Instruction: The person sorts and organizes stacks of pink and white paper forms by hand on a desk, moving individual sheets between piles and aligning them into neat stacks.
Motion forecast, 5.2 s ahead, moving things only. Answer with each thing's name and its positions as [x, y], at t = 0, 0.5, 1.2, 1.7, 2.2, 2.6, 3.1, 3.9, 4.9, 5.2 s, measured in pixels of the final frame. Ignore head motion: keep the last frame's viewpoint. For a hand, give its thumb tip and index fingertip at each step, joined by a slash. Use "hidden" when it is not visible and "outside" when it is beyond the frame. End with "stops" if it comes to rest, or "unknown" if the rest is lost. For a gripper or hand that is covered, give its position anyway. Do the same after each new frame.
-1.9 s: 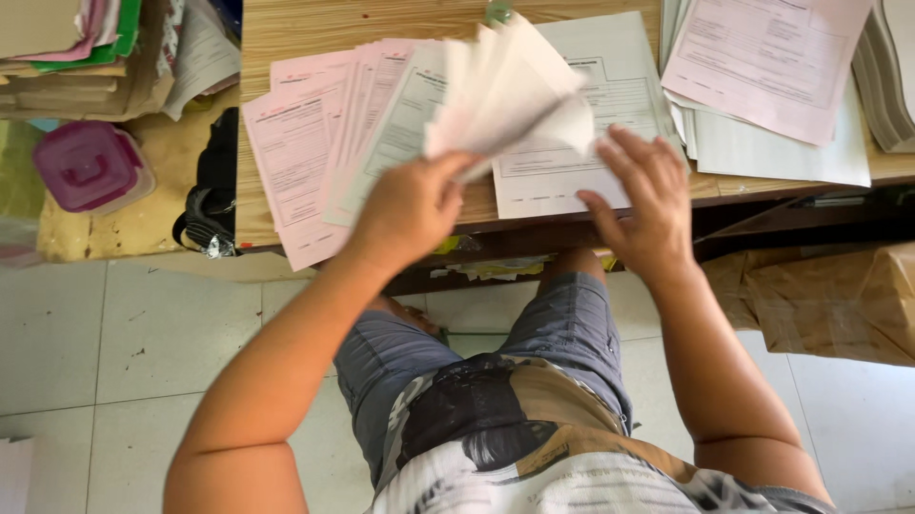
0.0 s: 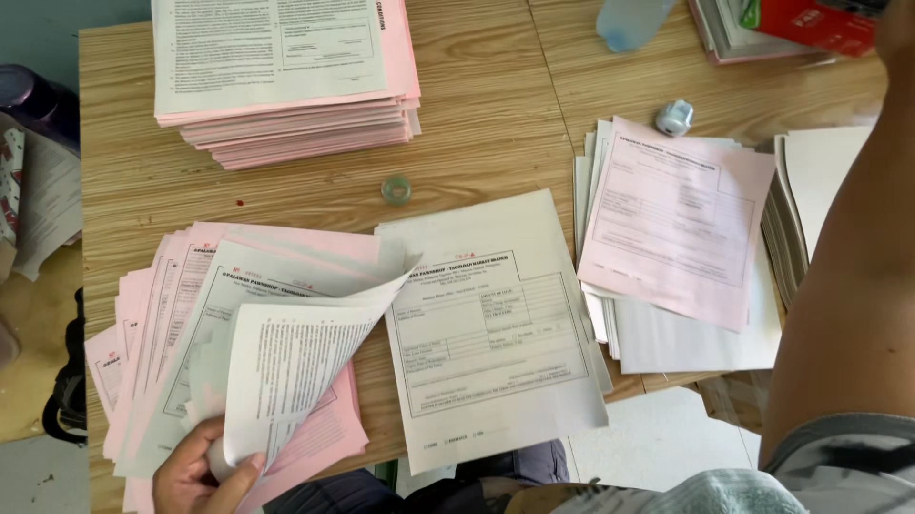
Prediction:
bundle of pink and white forms: [265, 350] [267, 348] [256, 346] [233, 419] [44, 447] [271, 388] [267, 383] [310, 412] [219, 410] [179, 401]
white printed form: hidden hidden hidden hidden [379, 393] [403, 421] [424, 401] hidden [480, 360] [471, 358]
left hand: [262, 465]/[252, 435] [264, 469]/[249, 432] [266, 456]/[266, 418] [289, 492]/[266, 455] outside/[117, 494] [329, 501]/[314, 494] [283, 493]/[309, 452] outside/[344, 478] outside/[276, 507] [215, 483]/[237, 475]

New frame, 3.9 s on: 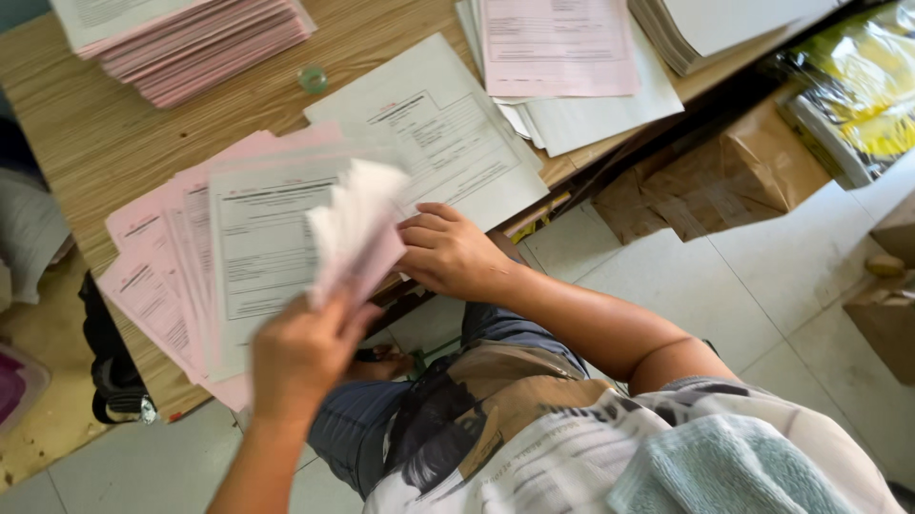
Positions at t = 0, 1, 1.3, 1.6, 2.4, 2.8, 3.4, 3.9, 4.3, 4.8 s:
bundle of pink and white forms: [293, 243] [222, 274] [184, 266] [241, 249] [303, 247] [188, 246] [207, 211] [250, 203] [237, 256] [282, 245]
white printed form: hidden hidden hidden hidden hidden [412, 164] [425, 112] hidden hidden hidden
white printed form: hidden hidden hidden hidden hidden hidden [375, 208] [394, 183] [400, 180] [415, 164]
left hand: [363, 315]/[343, 294] [300, 352]/[299, 344] [240, 328]/[257, 322] [318, 335]/[306, 332] [377, 301]/[379, 284] [260, 278]/[268, 277] [300, 297]/[293, 282] [280, 295]/[305, 253] [308, 337]/[308, 334] [375, 310]/[371, 283]
right hand: [392, 281]/[400, 269] [481, 239]/[472, 230] [462, 236]/[461, 231] [464, 226]/[467, 226] [435, 264]/[436, 242] [485, 235]/[470, 221] [441, 272]/[434, 266] [460, 260]/[454, 228] [466, 246]/[471, 243] [416, 294]/[410, 285]

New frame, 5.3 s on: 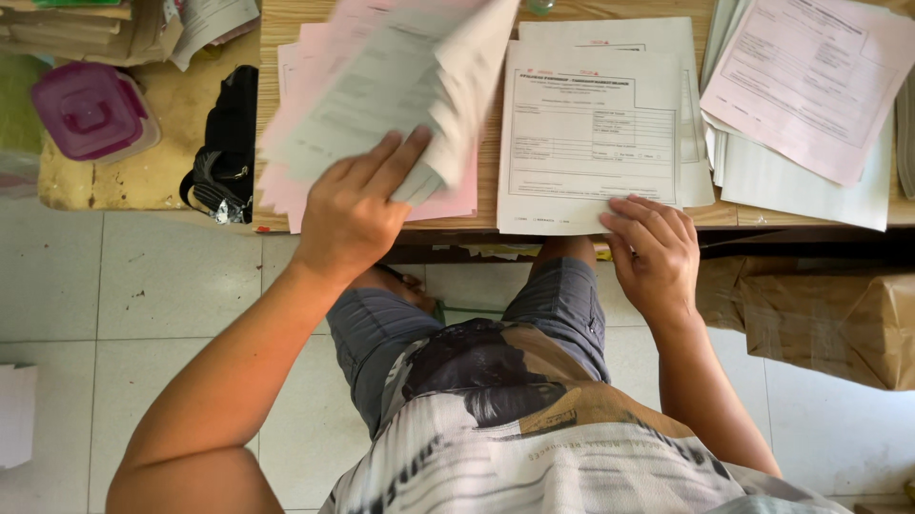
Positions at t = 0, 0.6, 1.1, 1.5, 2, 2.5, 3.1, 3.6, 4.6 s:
bundle of pink and white forms: [386, 100] [446, 108] [438, 75] [383, 121] [467, 143] [382, 108] [459, 109] [429, 57] [373, 80]
white printed form: [589, 138] [652, 150] hidden hidden hidden hidden hidden hidden hidden
white printed form: hidden [547, 164] [587, 138] [592, 145] [642, 119] hidden hidden hidden hidden
white printed form: hidden hidden hidden hidden hidden [562, 150] [611, 146] hidden hidden
white printed form: hidden hidden hidden hidden hidden hidden [525, 188] [549, 144] hidden
left hand: [416, 185]/[425, 176] [462, 201]/[483, 183] [445, 175]/[475, 159] [412, 215]/[410, 213] [489, 252]/[507, 222] [413, 209]/[403, 212] [474, 206]/[494, 183] [423, 141]/[455, 134] [415, 176]/[423, 158]
right hand: [604, 236]/[606, 232] [560, 253]/[553, 244] [579, 247]/[588, 229] [585, 239]/[587, 235] [530, 242]/[544, 225] [600, 232]/[604, 238] [546, 256]/[542, 252] [564, 240]/[560, 233] [570, 236]/[569, 234]

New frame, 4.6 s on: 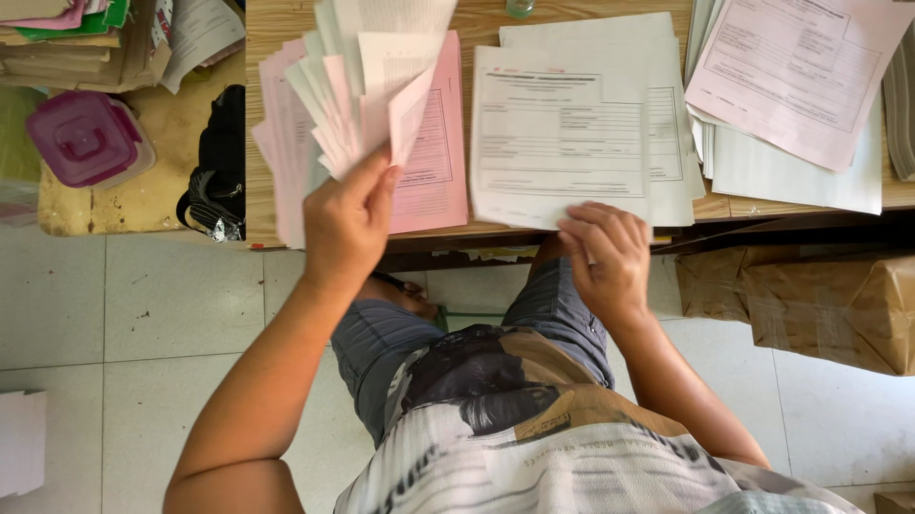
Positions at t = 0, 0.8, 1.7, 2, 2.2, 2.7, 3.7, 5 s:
bundle of pink and white forms: [357, 93] [381, 116] [454, 149] [449, 78] [398, 90] [364, 133] [357, 87] [366, 87]
white printed form: hidden [586, 144] [624, 142] hidden hidden hidden hidden hidden
white printed form: hidden hidden [557, 188] [582, 150] [586, 142] hidden hidden hidden
white printed form: hidden hidden hidden hidden hidden [580, 136] [561, 151] hidden
left hand: [405, 186]/[412, 168] [389, 208]/[398, 193] [490, 251]/[495, 228] [399, 180]/[439, 169] [393, 188]/[389, 185] [413, 241]/[393, 229] [361, 148]/[402, 146] [399, 191]/[414, 171]
right hand: [563, 237]/[563, 234] [615, 231]/[617, 231] [524, 256]/[522, 242] [566, 249]/[586, 212] [588, 239]/[591, 234] [582, 233]/[583, 232] [414, 283]/[402, 227] [563, 248]/[559, 244]

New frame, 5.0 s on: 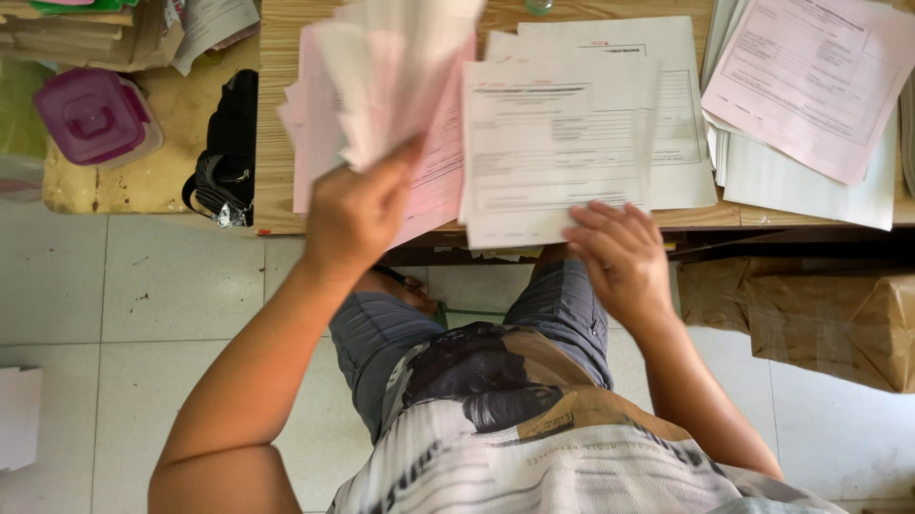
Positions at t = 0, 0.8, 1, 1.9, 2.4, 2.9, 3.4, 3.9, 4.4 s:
bundle of pink and white forms: [386, 79] [398, 89] [393, 142] [520, 188] [513, 183] [513, 198] [517, 199] [547, 162] [466, 50]
white printed form: hidden [584, 146] [622, 130] [638, 84] stops
left hand: [413, 185]/[429, 165] [414, 149]/[441, 151] [430, 247]/[429, 235] [536, 218]/[535, 134] [513, 213]/[500, 151] [424, 143]/[399, 106] [402, 134]/[384, 116] [407, 135]/[370, 71] [279, 58]/[259, 2]
right hand: [573, 249]/[570, 245] [613, 228]/[594, 220] [639, 221]/[628, 205] [586, 238]/[563, 207] [544, 244]/[554, 234] [554, 244]/[560, 234] [553, 243]/[558, 234] [578, 234]/[591, 206] [575, 76]/[604, 32]

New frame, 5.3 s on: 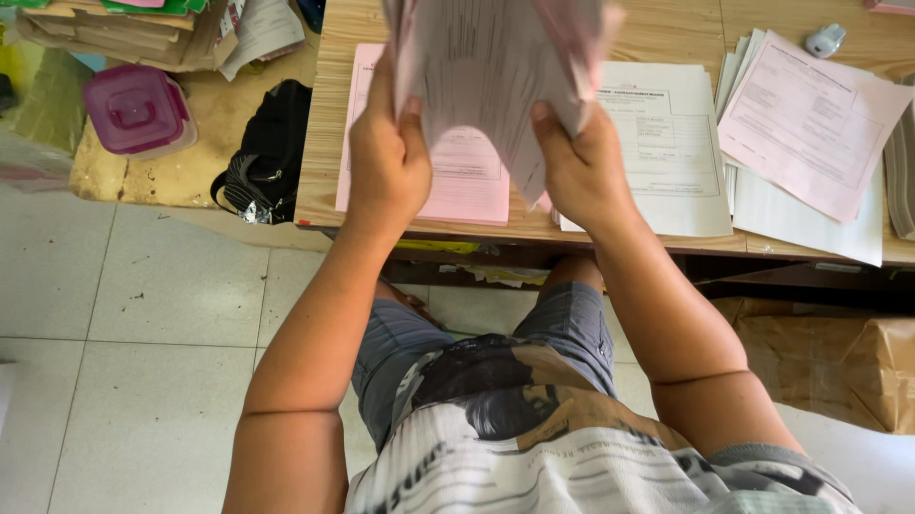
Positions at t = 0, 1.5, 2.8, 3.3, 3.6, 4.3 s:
bundle of pink and white forms: [486, 71] [481, 67] [461, 98] [454, 65] [467, 69] [450, 66]
left hand: [411, 109]/[396, 57] [391, 139]/[376, 75] [377, 131]/[368, 78] [382, 113]/[356, 66] [386, 130]/[376, 67] [382, 104]/[346, 62]
right hand: [547, 117]/[552, 127] [518, 127]/[500, 123] [527, 113]/[518, 82] [503, 101]/[515, 68] [530, 116]/[516, 98] [501, 112]/[522, 70]

